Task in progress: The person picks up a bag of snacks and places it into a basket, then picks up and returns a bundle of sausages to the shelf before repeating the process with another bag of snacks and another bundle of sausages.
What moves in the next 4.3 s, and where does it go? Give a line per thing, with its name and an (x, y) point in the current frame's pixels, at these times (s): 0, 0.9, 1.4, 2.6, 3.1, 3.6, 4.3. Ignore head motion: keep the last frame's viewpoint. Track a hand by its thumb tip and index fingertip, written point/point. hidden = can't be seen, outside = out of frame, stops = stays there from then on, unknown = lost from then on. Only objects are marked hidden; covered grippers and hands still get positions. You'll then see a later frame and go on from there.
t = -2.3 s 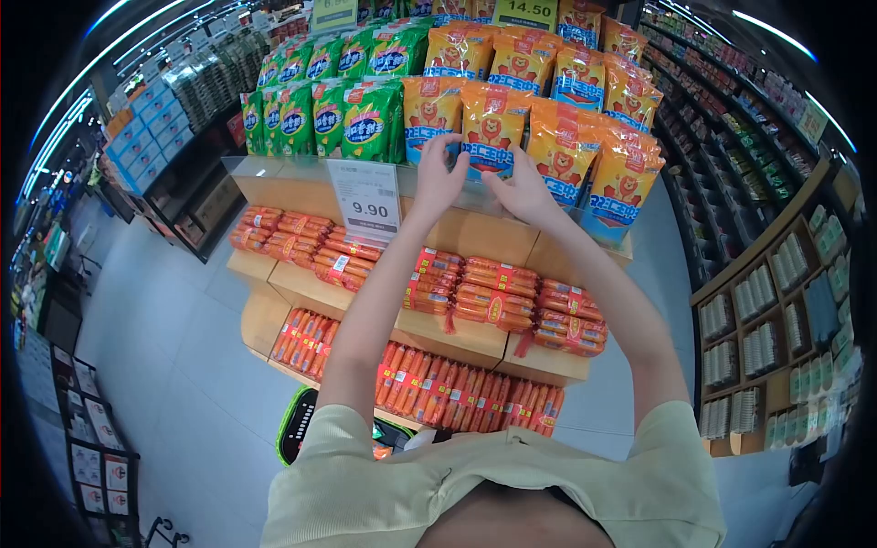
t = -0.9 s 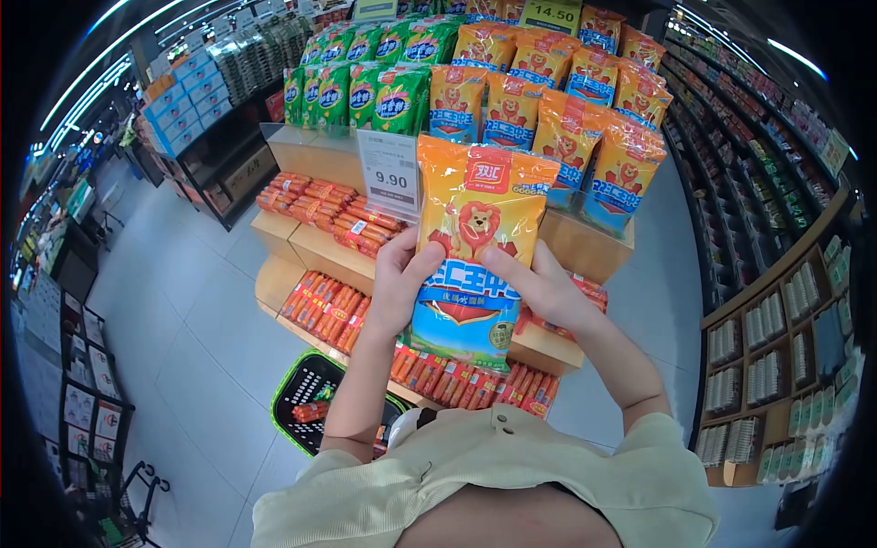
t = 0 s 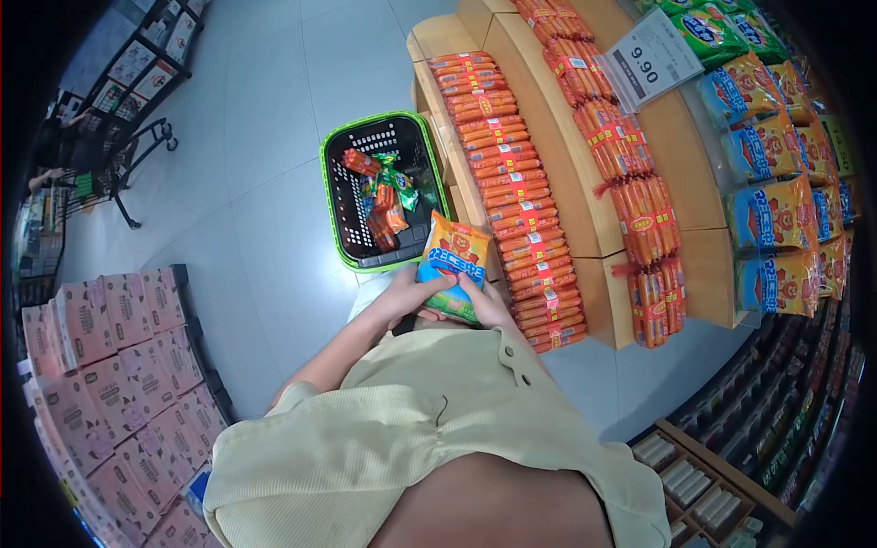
orange and blue lion snack bag: (454, 267) (374, 246) (384, 247) (388, 208) stops
left hand: (455, 277)/(447, 276) (367, 233)/(365, 251) (375, 233)/(375, 251) (366, 263)/(370, 247) (367, 260)/(369, 248) (357, 251)/(357, 253) (361, 222)/(360, 221)
right hand: (459, 276)/(456, 271) (380, 247)/(382, 255) (389, 239)/(395, 245) (388, 258)/(388, 254) (403, 280)/(403, 280) (420, 274)/(424, 277) (462, 244)/(464, 244)

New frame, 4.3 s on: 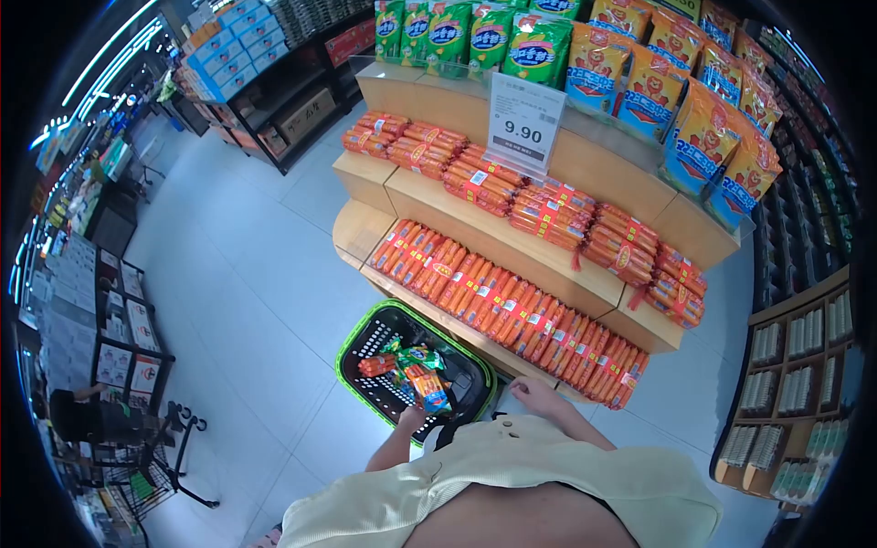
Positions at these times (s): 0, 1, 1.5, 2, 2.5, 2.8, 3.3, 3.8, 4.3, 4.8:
orange and blue lion snack bag: (702, 141) (702, 141) (702, 141) (702, 141) (698, 137) (692, 122) (626, 178) (457, 396) (470, 434) (463, 415)
left hand: (421, 418)/(419, 417) (449, 397)/(446, 398) (453, 391)/(452, 392) (524, 255)/(527, 254) (688, 147)/(682, 119) (695, 130)/(690, 113) (662, 154)/(641, 117) (444, 396)/(453, 393) (445, 434)/(450, 433) (441, 416)/(441, 421)
right hand: (514, 390)/(514, 387) (549, 339)/(557, 315) (549, 334)/(557, 312) (686, 203)/(696, 194) (700, 169)/(723, 166) (717, 154)/(733, 149) (696, 197)/(689, 148) (467, 392)/(461, 399) (460, 430)/(467, 443) (455, 410)/(467, 415)

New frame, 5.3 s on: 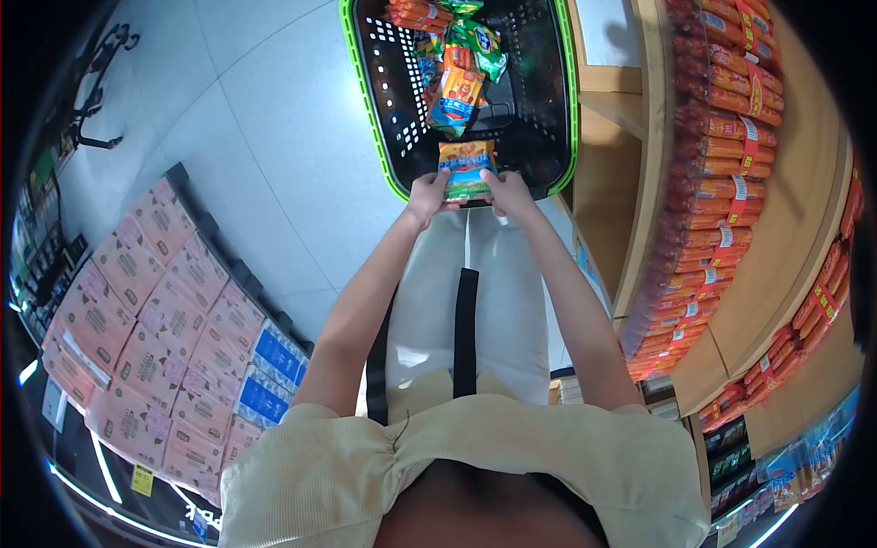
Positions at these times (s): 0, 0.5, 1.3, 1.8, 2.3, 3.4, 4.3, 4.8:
orange and blue lion snack bag: (467, 170) (442, 75) stops
left hand: (448, 167)/(451, 177) (443, 190)/(437, 177) (449, 209)/(447, 181) (431, 217)/(433, 200) (407, 246)/(395, 230) (468, 220)/(462, 202) (452, 242)/(446, 224) (414, 249)/(407, 240)
right hand: (480, 172)/(490, 188) (481, 191)/(490, 176) (496, 200)/(475, 179) (494, 232)/(495, 211) (561, 302)/(560, 298) (556, 271)/(548, 271) (553, 322)/(549, 317) (535, 331)/(536, 329)

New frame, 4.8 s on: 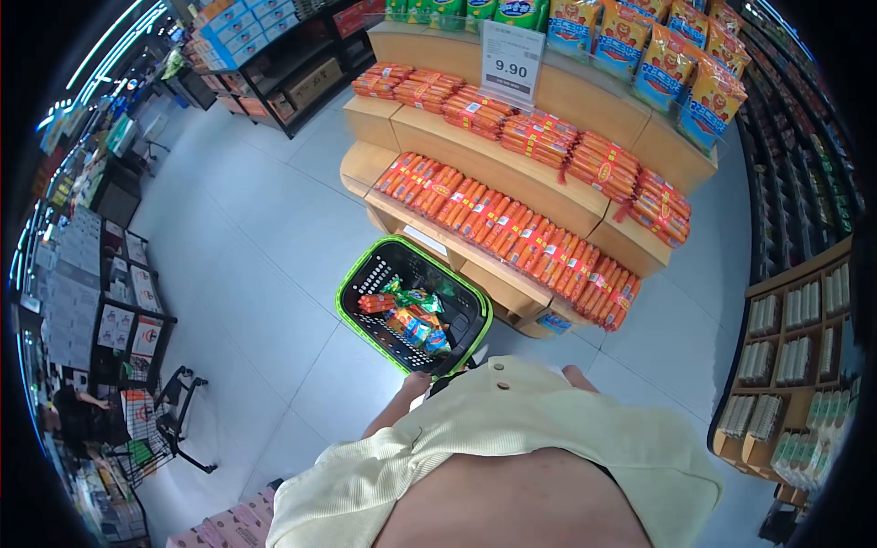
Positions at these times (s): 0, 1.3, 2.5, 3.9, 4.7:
left hand: (431, 377)/(429, 380) (414, 470)/(413, 470) (290, 393)/(293, 395) (274, 208)/(276, 210) (323, 143)/(326, 145)
right hand: (550, 373)/(557, 376) (518, 398)/(521, 400) (387, 340)/(392, 343) (347, 233)/(349, 239) (333, 209)/(336, 214)

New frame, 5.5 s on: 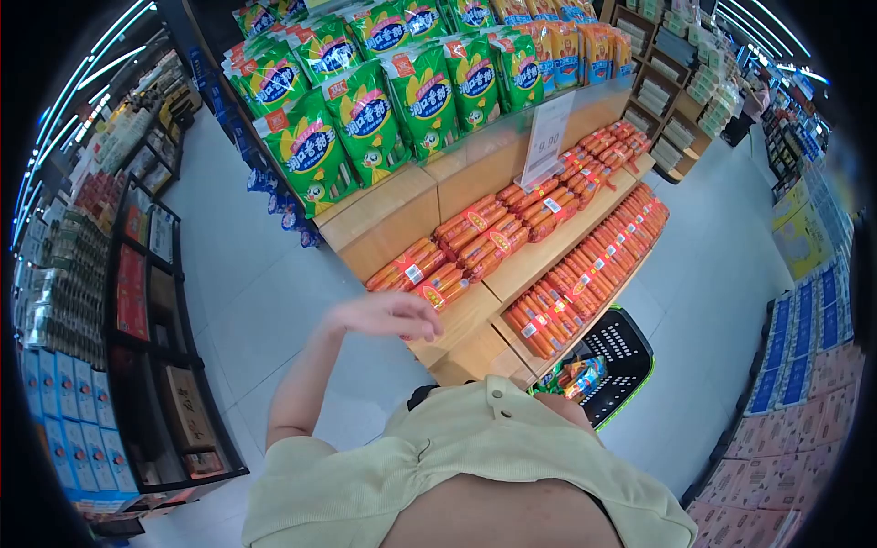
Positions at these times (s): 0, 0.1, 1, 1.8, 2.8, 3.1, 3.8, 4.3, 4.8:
green corn snack bag: (425, 100) (425, 100) (469, 91) (518, 323) (529, 457) (540, 451) (542, 437) (579, 397) (579, 397)
left hand: (427, 332)/(437, 331) (421, 259)/(438, 250) (467, 133)/(447, 110) (527, 362)/(532, 336) (554, 473)/(543, 479) (570, 468)/(557, 472) (576, 428)/(565, 432) (568, 416)/(566, 405) (545, 406)/(540, 406)
right hand: (533, 407)/(530, 402) (532, 404)/(530, 402) (506, 381)/(504, 369) (493, 412)/(499, 387) (567, 480)/(551, 490) (581, 473)/(567, 482) (580, 434)/(567, 439) (589, 435)/(584, 440) (586, 463)/(580, 466)

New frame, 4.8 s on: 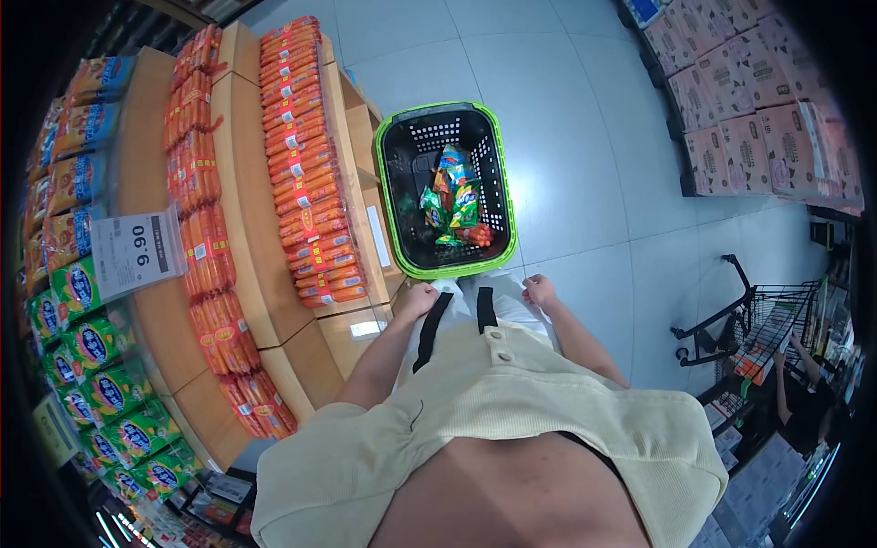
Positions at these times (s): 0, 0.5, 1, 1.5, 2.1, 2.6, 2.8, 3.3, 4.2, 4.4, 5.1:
left hand: (432, 289)/(432, 290) (423, 284)/(424, 292) (425, 288)/(424, 289) (449, 323)/(443, 324) (462, 306)/(459, 309) (439, 288)/(438, 292) (443, 291)/(442, 296) (490, 271)/(489, 273) (513, 280)/(511, 284) (503, 264)/(501, 266) (485, 253)/(484, 257)
right hand: (525, 281)/(525, 283) (522, 285)/(522, 287) (544, 322)/(543, 322) (572, 336)/(572, 337) (590, 334)/(587, 333) (579, 271)/(571, 272) (564, 263)/(555, 266) (588, 219)/(581, 222) (562, 206)/(559, 210) (547, 215)/(546, 220) (529, 212)/(528, 217)

